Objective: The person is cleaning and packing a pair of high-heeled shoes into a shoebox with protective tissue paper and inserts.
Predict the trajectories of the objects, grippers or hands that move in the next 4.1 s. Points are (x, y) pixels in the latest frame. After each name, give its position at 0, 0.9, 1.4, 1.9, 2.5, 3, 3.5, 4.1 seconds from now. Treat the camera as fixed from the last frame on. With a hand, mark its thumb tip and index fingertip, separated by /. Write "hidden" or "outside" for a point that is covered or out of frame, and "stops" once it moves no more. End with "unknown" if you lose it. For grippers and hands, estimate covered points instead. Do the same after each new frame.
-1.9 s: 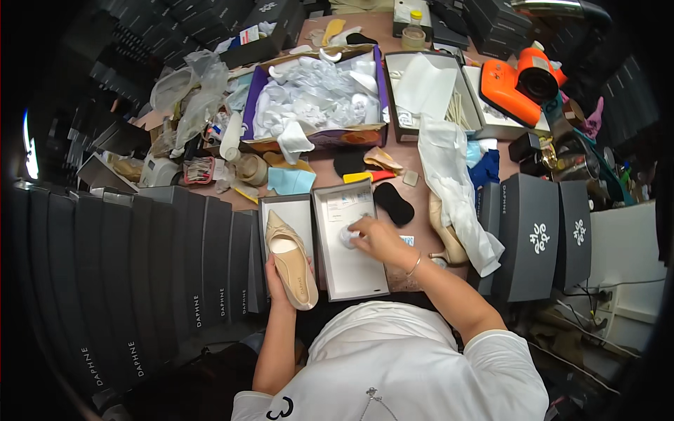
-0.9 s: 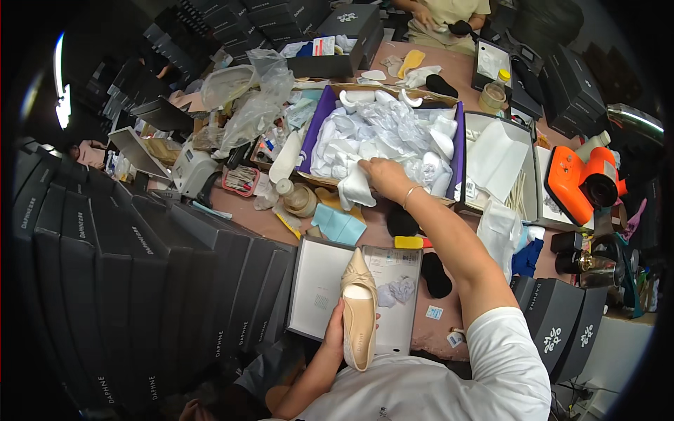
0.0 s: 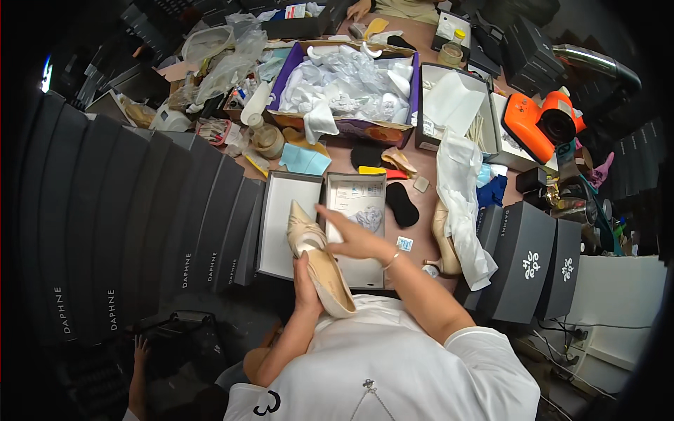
beige pointed high-heeled shoe: (318, 263) (318, 250) (335, 241) (336, 255) (349, 266) (350, 270) (344, 269) (309, 257)
crumpled white tissue wad: (360, 220) (319, 244) hidden hidden hidden hidden hidden (306, 238)
left hand: (304, 251)/(320, 246) (306, 250)/(309, 242) (329, 231)/(330, 227) (322, 241)/(333, 225) (269, 326)/(262, 333) (290, 345)/(280, 356) (281, 302)/(285, 286) (303, 249)/(292, 233)
right hand: (332, 237)/(326, 203) (316, 251)/(325, 241) (332, 232)/(329, 225) (335, 244)/(328, 236) (334, 254)/(321, 217) (334, 259)/(326, 220) (332, 257)/(329, 217) (377, 256)/(387, 221)

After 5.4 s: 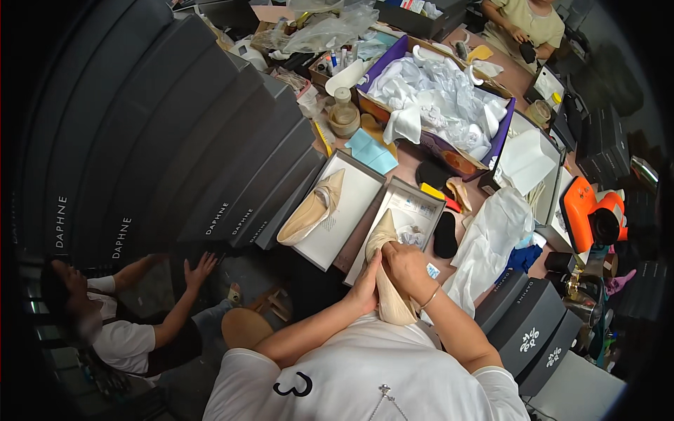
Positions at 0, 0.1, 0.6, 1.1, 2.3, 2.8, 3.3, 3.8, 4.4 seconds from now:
beige pointed high-heeled shoe: (388, 267) (388, 267) (367, 269) (361, 273) (364, 266) (349, 264) (358, 269) (363, 266) (360, 236)
crumpled white tissue wad: (413, 237) (413, 237) (413, 237) (413, 237) (413, 237) (390, 242) (360, 249) (365, 247) (358, 221)
white shoe toe insert: hidden hidden (382, 255) (394, 227) (355, 254) (347, 246) hidden hidden hidden
left hand: (376, 250)/(391, 248) (375, 249)/(391, 248) (345, 248)/(373, 246) (338, 254)/(365, 250) (357, 260)/(367, 255) (334, 246)/(357, 246) (359, 259)/(367, 252) (366, 271)/(378, 259) (348, 233)/(366, 228)
right hand: (382, 258)/(389, 254) (384, 257)/(389, 251) (399, 265)/(394, 251) (358, 274)/(358, 259) (364, 253)/(367, 210) (395, 251)/(397, 238) (362, 251)/(373, 223) (371, 243)/(380, 211) (364, 266)/(386, 211)

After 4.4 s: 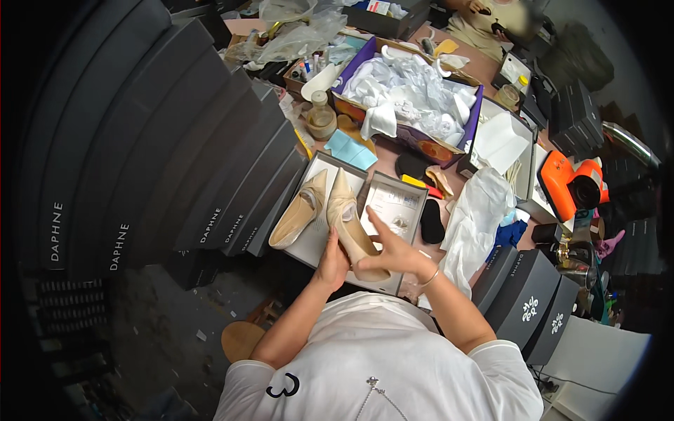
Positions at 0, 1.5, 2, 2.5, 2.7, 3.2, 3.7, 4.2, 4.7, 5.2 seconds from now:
beige pointed high-heeled shoe: (299, 210) (339, 262) (336, 264) (343, 276) (345, 279) (341, 274) (338, 274) (353, 278) (347, 274) (340, 266)
beige pointed high-heeled shoe: (352, 226) (382, 217) stops
small beige cleaning rag: (438, 179) (438, 179) (438, 180) (367, 241) (365, 224) (362, 226) (370, 249) (371, 224) (357, 221) (395, 210)
left hand: (338, 228)/(355, 222) (342, 226)/(364, 235) (342, 222)/(366, 230) (344, 232)/(368, 238) (341, 233)/(365, 234) (338, 235)/(366, 237) (338, 230)/(369, 234) (349, 231)/(368, 237) (341, 231)/(364, 234) (334, 220)/(361, 221)
right hand: (359, 258)/(373, 203) (423, 201)/(428, 192) (440, 179)/(436, 171) (369, 256)/(367, 242) (362, 259)/(360, 249) (354, 270)/(353, 263) (375, 261)/(373, 254) (372, 242)/(367, 231) (365, 246)/(360, 236) (388, 221)/(390, 217)

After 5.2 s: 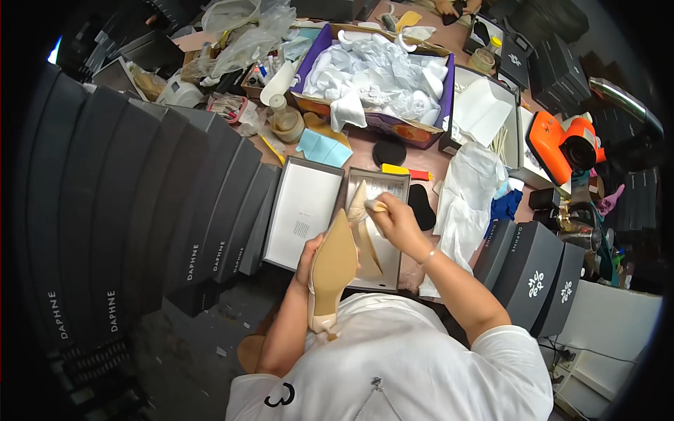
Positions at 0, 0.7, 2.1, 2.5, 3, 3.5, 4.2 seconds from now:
beige pointed high-heeled shoe: (332, 270) (290, 213) stops
beige pointed high-heeled shoe: (363, 227) (332, 240) (322, 262) (323, 268) (318, 270) (334, 292) (334, 284)
small beige cleaning rag: (375, 206) (375, 267) (286, 109) (338, 85) (323, 240) (329, 249) (343, 244)
clear plastic bottle with white cap: (283, 117) (283, 117) (281, 118) (299, 100) (285, 118) stops
left hand: (313, 229)/(343, 224) (292, 205)/(345, 185) (302, 232)/(334, 225) (305, 235)/(334, 226) (298, 238)/(323, 228) (318, 246)/(341, 238) (318, 240)/(349, 233)
right hand: (370, 219)/(372, 215) (376, 258)/(367, 259) (293, 114)/(279, 93) (325, 91)/(331, 72) (326, 231)/(318, 215) (335, 258)/(337, 251) (347, 278)/(350, 271)

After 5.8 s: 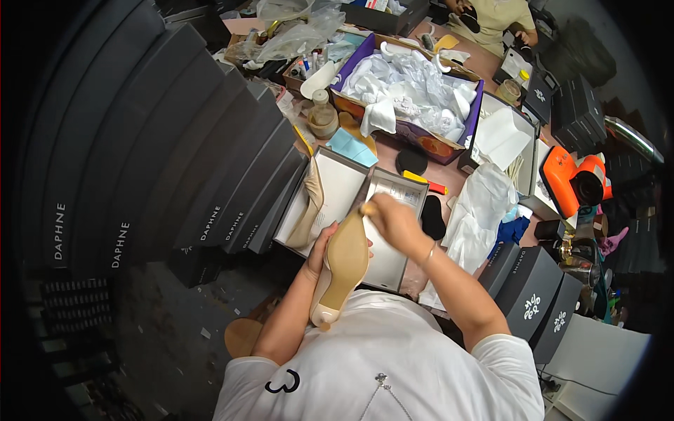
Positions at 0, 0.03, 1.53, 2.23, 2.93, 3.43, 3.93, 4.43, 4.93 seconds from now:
beige pointed high-heeled shoe: (310, 202) (310, 202) (320, 217) (382, 226) (365, 225) (372, 217) (378, 209) stops
beige pointed high-heeled shoe: (342, 265) (344, 262) (382, 226) (433, 228) (408, 231) (361, 213) (318, 287) (328, 259) (322, 250)
crumpled white tissue wad: hidden hidden (318, 202) (384, 215) (368, 210) hidden hidden hidden hidden
crumpled white tissue wad: hidden hidden (384, 214) (438, 212) (415, 220) (362, 205) hidden hidden hidden
small beige cleaning rag: (369, 209) (379, 197) (434, 167) stops
small white cloth: (378, 117) (378, 117) (378, 117) (378, 117) (378, 117) (378, 117) (378, 117) (384, 126) (389, 167)
left hand: (334, 222)/(364, 216) (330, 215)/(360, 210) (316, 232)/(319, 223) (378, 250)/(369, 238) (351, 267)/(342, 234) (337, 257)/(327, 229) (337, 256)/(356, 252) (332, 228)/(351, 234) (328, 223)/(350, 227)
right hand: (368, 214)/(374, 209) (372, 210)/(378, 206) (407, 242)/(407, 231) (433, 250)/(443, 232) (400, 263)/(418, 234) (367, 247)/(365, 234) (350, 260)/(342, 245) (391, 104)/(394, 102) (406, 154)/(403, 149)

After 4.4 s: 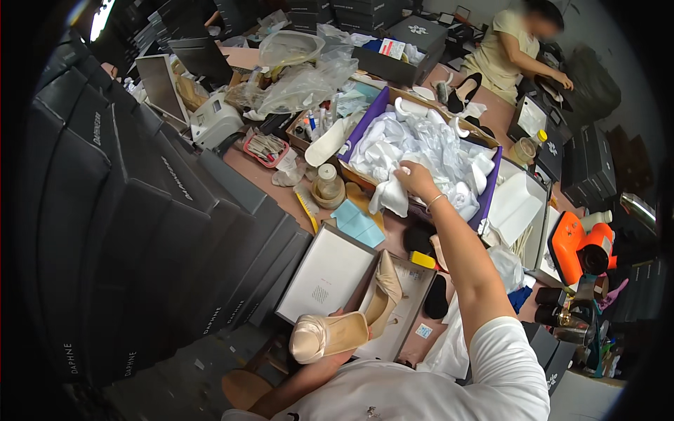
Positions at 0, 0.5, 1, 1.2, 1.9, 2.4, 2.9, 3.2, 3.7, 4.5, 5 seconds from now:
beige pointed high-heeled shoe: (329, 336) (322, 327) (328, 332) (328, 334) (328, 336) (331, 335) (337, 332) (365, 335) (400, 339) stops
small white cloth: (391, 195) (396, 259) (382, 326) (380, 253) (339, 173) (344, 178) (377, 321) (386, 354) hidden hidden hidden
left hand: (333, 308)/(353, 316) (330, 305)/(352, 311) (316, 322)/(339, 320) (317, 320)/(337, 320) (323, 320)/(335, 319) (332, 326)/(338, 319) (335, 320)/(345, 319) (365, 331)/(375, 330) (372, 337)/(382, 335) stops
right hand: (400, 171)/(403, 167) (415, 249)/(413, 241) (377, 302)/(375, 293) (359, 216)/(360, 207) (339, 178)/(343, 160) (341, 179)/(344, 162) (381, 309)/(379, 304) (390, 362)/(384, 354) (392, 371)/(386, 363) (402, 375)/(393, 369) (396, 372)/(390, 366)

